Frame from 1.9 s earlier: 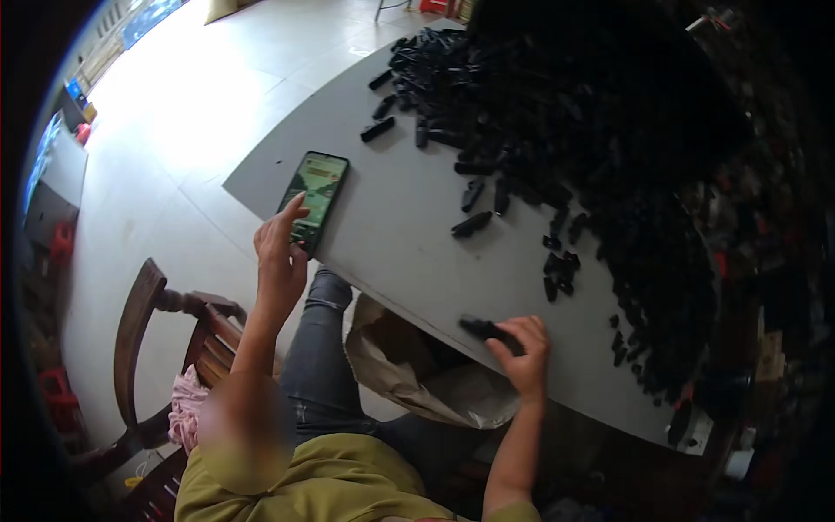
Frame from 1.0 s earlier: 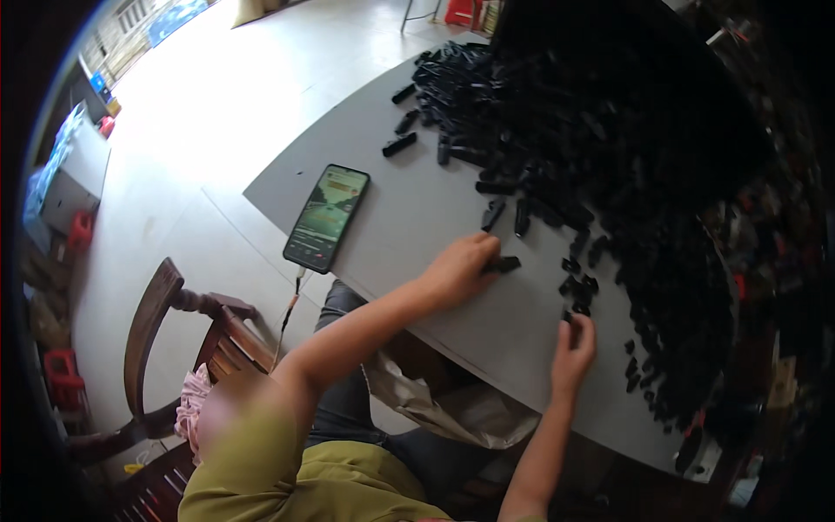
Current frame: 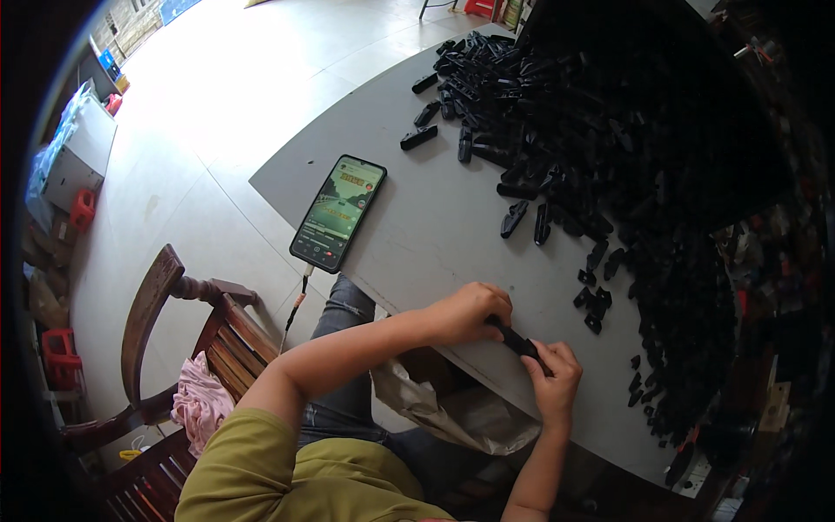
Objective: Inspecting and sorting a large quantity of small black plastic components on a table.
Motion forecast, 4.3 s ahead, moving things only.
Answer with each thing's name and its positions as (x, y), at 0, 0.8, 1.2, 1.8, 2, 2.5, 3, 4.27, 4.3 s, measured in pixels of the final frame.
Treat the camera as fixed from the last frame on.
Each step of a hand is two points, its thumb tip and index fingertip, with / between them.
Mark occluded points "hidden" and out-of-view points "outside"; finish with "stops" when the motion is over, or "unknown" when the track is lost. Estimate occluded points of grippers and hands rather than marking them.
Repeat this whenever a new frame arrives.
long black plastic shell: (513, 218) (513, 218) (530, 255) (534, 333) (528, 331) (526, 347) stops
long black plastic shell: (541, 223) (541, 223) (541, 223) (541, 223) (541, 223) (537, 235) (537, 300) (537, 323) (537, 323)
small black plastic clip: hidden (590, 318) (591, 333) (558, 352) (545, 346) hidden hidden hidden hidden
small black plastic clip: hidden hidden hidden hidden hidden (574, 292) (561, 308) hidden hidden
left hand: (495, 339)/(502, 326) (500, 320)/(510, 304) (508, 258)/(519, 253) (508, 334)/(519, 321) (508, 335)/(520, 323) (521, 230)/(534, 217) (521, 308)/(534, 293) (534, 270)/(552, 256) (542, 254)/(562, 238)
right hand: (526, 357)/(535, 340) (567, 334)/(576, 324) (586, 329)/(590, 318) (545, 348)/(553, 330) (527, 342)/(536, 323) (575, 300)/(579, 286) (551, 310)/(560, 300) (565, 294)/(572, 276) (576, 289)/(583, 270)

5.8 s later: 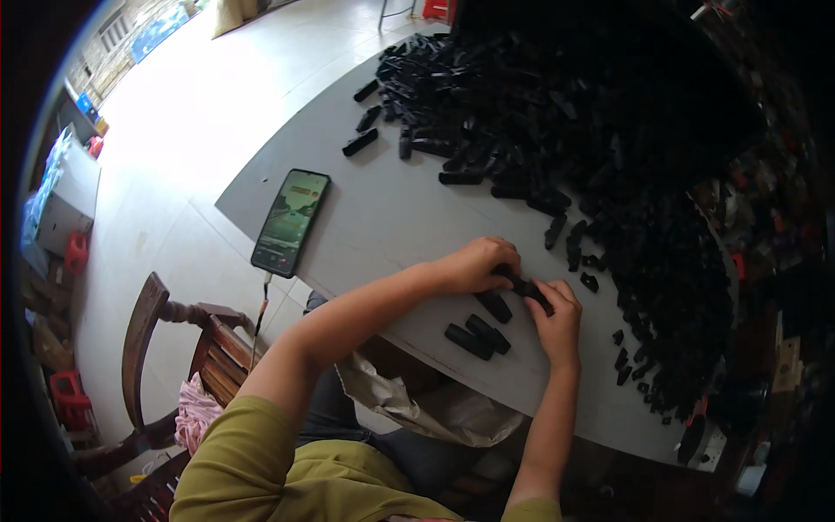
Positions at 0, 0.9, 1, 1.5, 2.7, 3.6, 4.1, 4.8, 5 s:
long black plastic shell: (519, 283) (511, 316) stops
long black plastic shell: (555, 231) (563, 234) (548, 240) hidden (520, 287) (521, 308) stops
long black plastic shell: (575, 243) (575, 243) (575, 243) (575, 243) (575, 243) (555, 264) (550, 271) (544, 286) (534, 290)
small black plastic clip: (588, 281) (572, 276) (571, 279) (572, 282) hidden hidden hidden hidden hidden
small black plastic clip: hidden hidden hidden hidden (585, 276) (580, 275) (573, 290) (572, 300) hidden
left hand: (503, 286)/(510, 274) (548, 241)/(552, 223) (530, 245)/(542, 228) (520, 282)/(533, 271) (511, 292)/(519, 283) (543, 269)/(566, 253) (539, 286)/(550, 268) (531, 290)/(538, 275) (531, 298)/(538, 286)
right hand: (528, 297)/(535, 279) (565, 277)/(572, 261) (561, 278)/(571, 266) (561, 284)/(571, 270) (538, 291)/(545, 275) (574, 278)/(583, 261) (564, 281)/(570, 273) (558, 302)/(563, 287) (561, 284)/(568, 265)

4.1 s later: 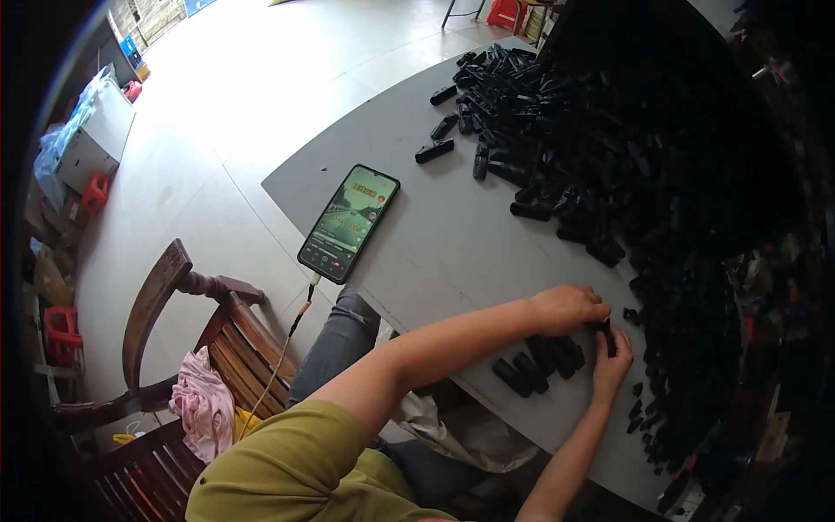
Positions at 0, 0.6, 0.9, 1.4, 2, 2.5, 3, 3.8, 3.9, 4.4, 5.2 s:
long black plastic shell: (600, 325) (590, 337) (584, 341) (581, 352) stops
long black plastic shell: hidden hidden hidden hidden (590, 271) (585, 286) (581, 311) (585, 328) (581, 327) (571, 323) (569, 339)
long black plastic shell: hidden hidden hidden hidden hidden hidden (606, 282) (606, 282) (606, 282) (606, 282) (599, 306)
small black plastic clip: hidden hidden hidden (619, 304) (609, 315) (609, 316) (608, 332) (605, 345) (603, 346) (589, 342) hidden
left hand: (580, 332)/(594, 318) (572, 334)/(582, 322) (572, 343)/(580, 332) (559, 246)/(576, 219) (569, 272)/(586, 255) (570, 284)/(582, 267) (573, 300)/(584, 294) (570, 323)/(582, 315) (566, 321)/(577, 314) (560, 322)/(573, 316) (569, 311)/(584, 303)
right hand: (602, 331)/(608, 324) (592, 349)/(600, 337) (600, 334)/(609, 317) (622, 333)/(630, 309) (609, 334)/(614, 308) (625, 334)/(634, 306) (603, 331)/(612, 319) (595, 343)/(605, 331) (592, 345)/(602, 334) (573, 340)/(584, 328) (611, 362)/(616, 347)

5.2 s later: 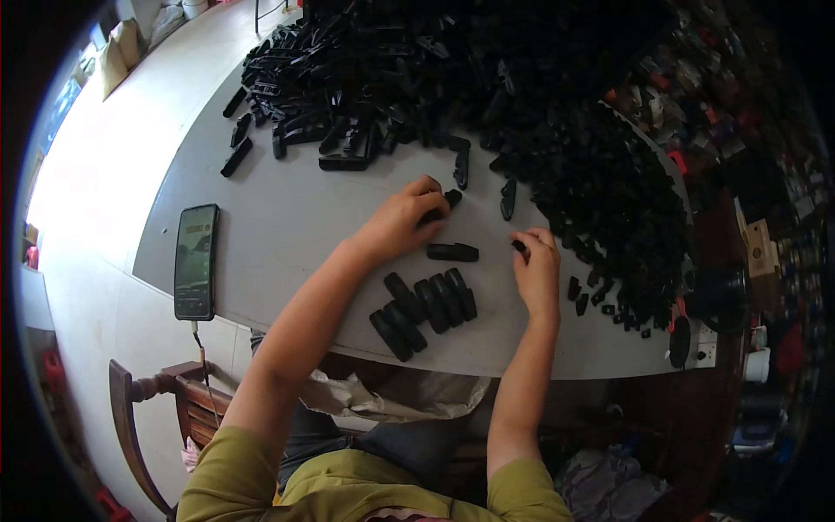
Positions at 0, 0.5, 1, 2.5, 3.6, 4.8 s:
long black plastic shell: (440, 207) (445, 229) (458, 231) (433, 264) stops
long black plastic shell: (462, 168) (462, 168) (462, 168) (459, 221) (458, 226) (473, 228)
small black plastic clip: (521, 248) (482, 230) (489, 240) hidden hidden hidden
small black plastic clip: hidden hidden hidden (556, 228) (490, 227) (504, 236)
left hand: (434, 227)/(443, 211) (436, 237)/(445, 219) (437, 236)/(445, 224) (449, 223)/(453, 203) (454, 230)/(459, 217) (458, 232)/(465, 219)
right hand: (517, 252)/(514, 236) (466, 229)/(474, 213) (467, 244)/(475, 223) (555, 228)/(563, 216) (483, 232)/(483, 213) (486, 238)/(487, 221)

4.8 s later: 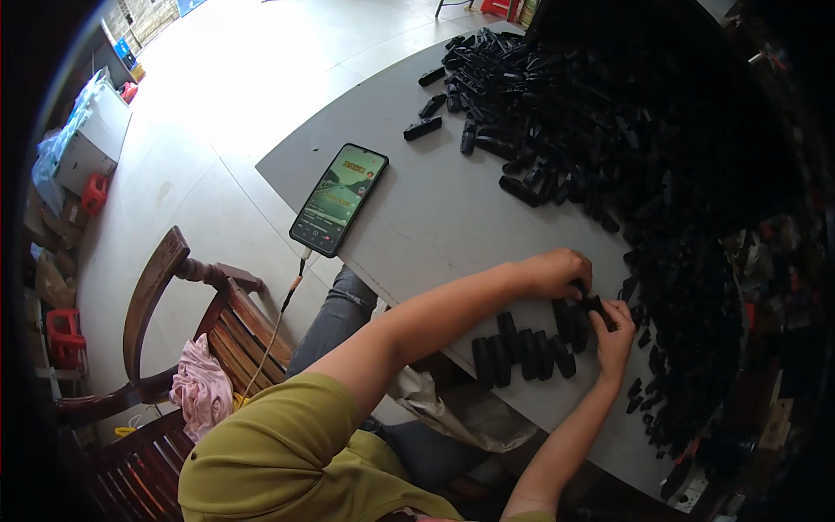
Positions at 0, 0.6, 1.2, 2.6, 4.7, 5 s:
long black plastic shell: (590, 301) (586, 302) (570, 298) hidden hidden hidden
beige woven sack: (457, 411) (457, 411) (454, 392) (469, 398) (469, 398) (449, 386)
left hand: (574, 298)/(585, 291) (571, 300)/(583, 294) (430, 416)/(452, 400) (472, 192)/(499, 163) (441, 367)/(462, 354) (438, 394)/(472, 381)
right hand: (590, 314)/(597, 300) (584, 311)/(593, 298) (523, 326)/(548, 288) (601, 351)/(612, 337) (536, 359)/(547, 349) (545, 364)/(553, 348)

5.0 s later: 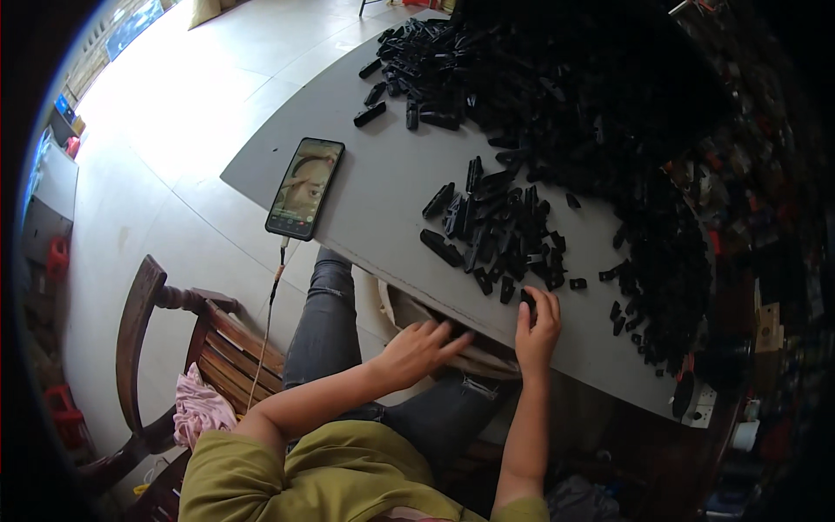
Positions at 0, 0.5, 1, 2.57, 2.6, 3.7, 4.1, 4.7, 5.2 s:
long black plastic shell: (441, 248) (441, 248) (441, 248) (432, 276) (435, 283) hidden hidden hidden hidden
long black plastic shell: hidden hidden hidden (468, 219) (468, 219) (469, 252) (469, 301) (464, 310) hidden
small black plastic clip: (528, 305) (445, 378) (459, 350) (480, 337) (479, 334) hidden hidden hidden hidden
small black plastic clip: (483, 281) (483, 281) (483, 281) (483, 281) (483, 281) (485, 285) (491, 309) (493, 327) hidden
beige woven sack: (444, 342) (429, 346) (433, 373) stops
left hand: (435, 357)/(462, 336) (372, 368)/(381, 357) (397, 249)/(415, 235) (419, 284)/(429, 272) (420, 295)/(430, 283) (465, 268)/(463, 248) (442, 304)/(457, 296) (441, 316)/(455, 294) (427, 330)/(447, 309)
right hand: (526, 305)/(530, 288) (448, 377)/(436, 367) (456, 357)/(451, 336) (469, 338)/(478, 329) (470, 334)/(480, 325) (484, 293)/(492, 278) (482, 309)/(490, 292) (473, 330)/(480, 307) (461, 320)/(471, 299)

